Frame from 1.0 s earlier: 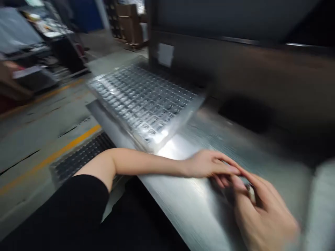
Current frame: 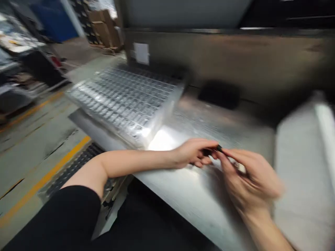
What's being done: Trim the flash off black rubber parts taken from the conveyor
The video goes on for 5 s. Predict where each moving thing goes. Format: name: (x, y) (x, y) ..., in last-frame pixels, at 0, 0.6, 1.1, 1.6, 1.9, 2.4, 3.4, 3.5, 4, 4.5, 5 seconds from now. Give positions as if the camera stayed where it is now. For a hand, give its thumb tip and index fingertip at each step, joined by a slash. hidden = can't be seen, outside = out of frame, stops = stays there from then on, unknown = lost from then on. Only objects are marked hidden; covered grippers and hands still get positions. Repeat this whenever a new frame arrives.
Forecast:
small trimming knife: (239, 167) (233, 170) (254, 164) (246, 162) (243, 156) (233, 152) (234, 153) (234, 154) (234, 150) (237, 147) (248, 153)
small black rubber part: (219, 148) (223, 147) (222, 146) (223, 147) (222, 143) (222, 139) (223, 140) (224, 140) (222, 140) (223, 139) (229, 152)
small black rubber part: (207, 152) (211, 154) (210, 153) (211, 153) (209, 152) (212, 147) (210, 148) (210, 149) (209, 148) (206, 149) (204, 150)
left hand: (224, 145)/(221, 155) (228, 145)/(228, 152) (224, 141)/(226, 151) (229, 144)/(227, 153) (228, 141)/(226, 147) (226, 137)/(229, 141) (231, 139)/(229, 144) (231, 139)/(227, 144) (229, 139)/(226, 143) (228, 138)/(230, 141) (237, 150)/(238, 154)
right hand: (220, 157)/(221, 154) (224, 154)/(222, 151) (234, 151)/(235, 147) (227, 151)/(227, 145) (231, 151)/(228, 144) (227, 151)/(231, 136) (230, 151)/(230, 138) (230, 152)/(230, 138) (231, 151)/(229, 137) (238, 150)/(243, 136) (237, 150)/(229, 152)

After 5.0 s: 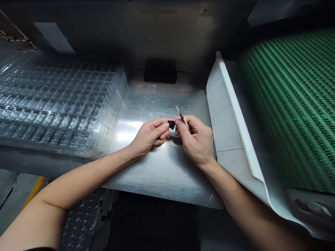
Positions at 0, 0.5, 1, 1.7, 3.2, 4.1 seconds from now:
small trimming knife: (184, 120) (185, 121) (192, 122) (176, 131) (183, 127) (182, 120)
small black rubber part: (171, 125) (168, 121) (166, 121) (156, 119) (155, 135) hidden
small black rubber part: (154, 132) (154, 133) (154, 135) (154, 130) (168, 125) (168, 122)
left hand: (173, 122)/(178, 123) (169, 118)/(175, 120) (168, 119)/(173, 121) (156, 116)/(161, 118) (170, 122)/(167, 127) (170, 120)/(171, 121)
right hand: (176, 120)/(173, 124) (176, 121)/(176, 116) (182, 118)/(180, 118) (169, 129)/(166, 124) (171, 127)/(169, 119) (176, 122)/(172, 113)

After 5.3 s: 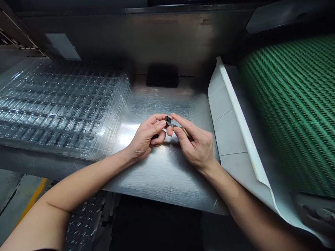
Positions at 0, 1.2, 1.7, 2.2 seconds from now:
small trimming knife: (181, 129) (179, 129) (179, 131) (185, 124)
left hand: (169, 120)/(170, 119) (168, 119)/(168, 121) (169, 120)/(170, 120) (174, 126)/(173, 131)
right hand: (176, 128)/(172, 115) (175, 128)/(171, 116) (176, 130)/(173, 114) (183, 127)/(182, 112)

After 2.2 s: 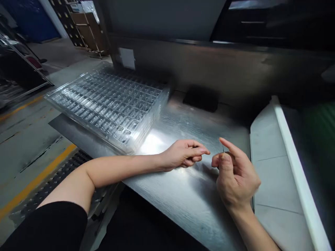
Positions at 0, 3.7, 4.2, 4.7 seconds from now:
small trimming knife: (224, 151) (191, 149) hidden hidden
left hand: (214, 149)/(207, 153) outside (243, 202)/(247, 199) (241, 189)/(258, 182)
right hand: (221, 153)/(223, 139) (198, 159)/(198, 151) unknown

